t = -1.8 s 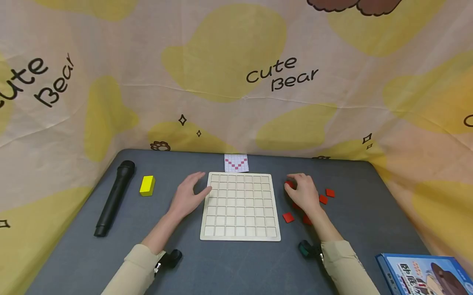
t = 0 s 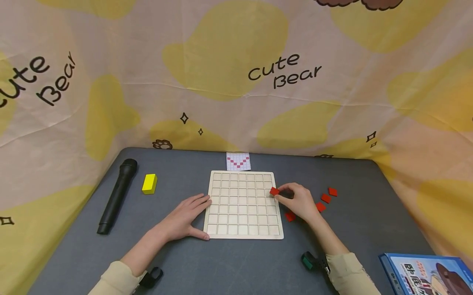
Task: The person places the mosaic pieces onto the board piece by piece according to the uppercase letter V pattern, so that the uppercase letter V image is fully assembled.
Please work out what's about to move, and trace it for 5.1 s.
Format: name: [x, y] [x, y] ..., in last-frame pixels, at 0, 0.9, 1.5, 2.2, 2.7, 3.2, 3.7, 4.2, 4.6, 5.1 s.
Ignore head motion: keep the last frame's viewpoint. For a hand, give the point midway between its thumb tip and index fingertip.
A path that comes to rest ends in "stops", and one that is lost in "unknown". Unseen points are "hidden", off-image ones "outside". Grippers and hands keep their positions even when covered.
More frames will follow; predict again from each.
red square mosaic tile: [274, 192] [246, 217] stops
red square mosaic tile: [290, 217] [290, 217] [290, 217] [289, 216] [289, 216] [289, 214] [283, 211] [254, 211] [242, 210] [235, 209]
right hand: [275, 195] [247, 219] [245, 220] [257, 213] [287, 214] [288, 217] [282, 214] [255, 214] [241, 212] [235, 210]

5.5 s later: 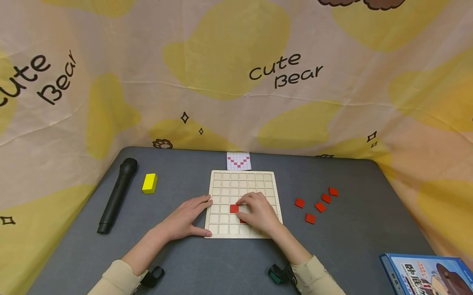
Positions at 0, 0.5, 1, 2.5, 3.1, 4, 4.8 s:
red square mosaic tile: [299, 202] [299, 202] hidden [293, 201] [268, 199] [230, 200] [224, 199]
right hand: [234, 210] [243, 207] [275, 204] [291, 202] [266, 201] [228, 201] [224, 200]

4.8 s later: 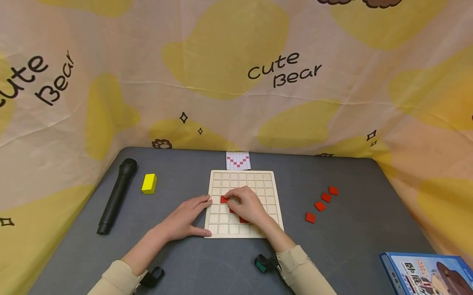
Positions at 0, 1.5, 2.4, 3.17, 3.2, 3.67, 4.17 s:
red square mosaic tile: [333, 191] hidden [327, 189] [313, 187] [311, 186] [292, 186] [268, 189]
right hand: [223, 200] [319, 190] [329, 190] [313, 188] [312, 188] [291, 187] [267, 192]

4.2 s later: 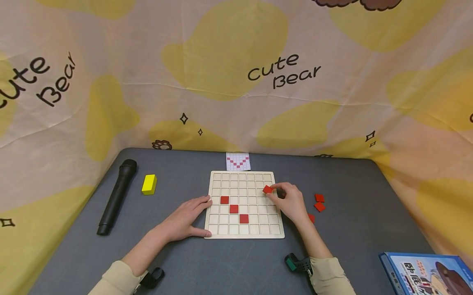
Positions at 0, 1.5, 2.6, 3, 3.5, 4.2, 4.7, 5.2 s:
red square mosaic tile: [268, 189] [222, 192] [216, 191] stops
right hand: [267, 192] [220, 193] [216, 191] [221, 190] [243, 195] [284, 207] [305, 217] [307, 219]

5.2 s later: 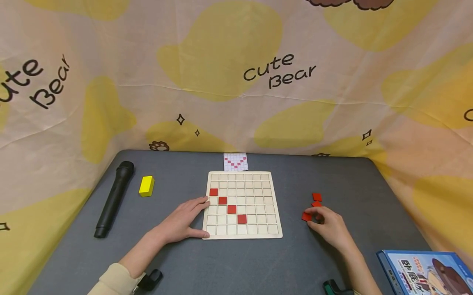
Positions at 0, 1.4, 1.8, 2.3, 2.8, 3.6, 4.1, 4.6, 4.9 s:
red square mosaic tile: [307, 216] [266, 209] [255, 209] [251, 209] stops
right hand: [304, 218] [264, 212] [253, 212] [249, 209] [249, 210] [293, 202] [314, 205] stops

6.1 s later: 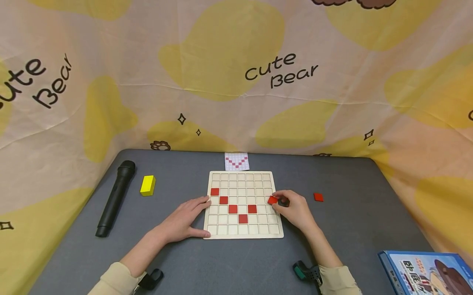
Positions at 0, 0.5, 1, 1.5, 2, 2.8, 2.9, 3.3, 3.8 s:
red square mosaic tile: [273, 200] [264, 200] stops
red square mosaic tile: [319, 197] [319, 197] [319, 197] [319, 197] [318, 197] [317, 197] [316, 197] [307, 194] hidden
right hand: [271, 201] [261, 201] [259, 201] [267, 196] [296, 193] [314, 197] [314, 197] [305, 195] unknown

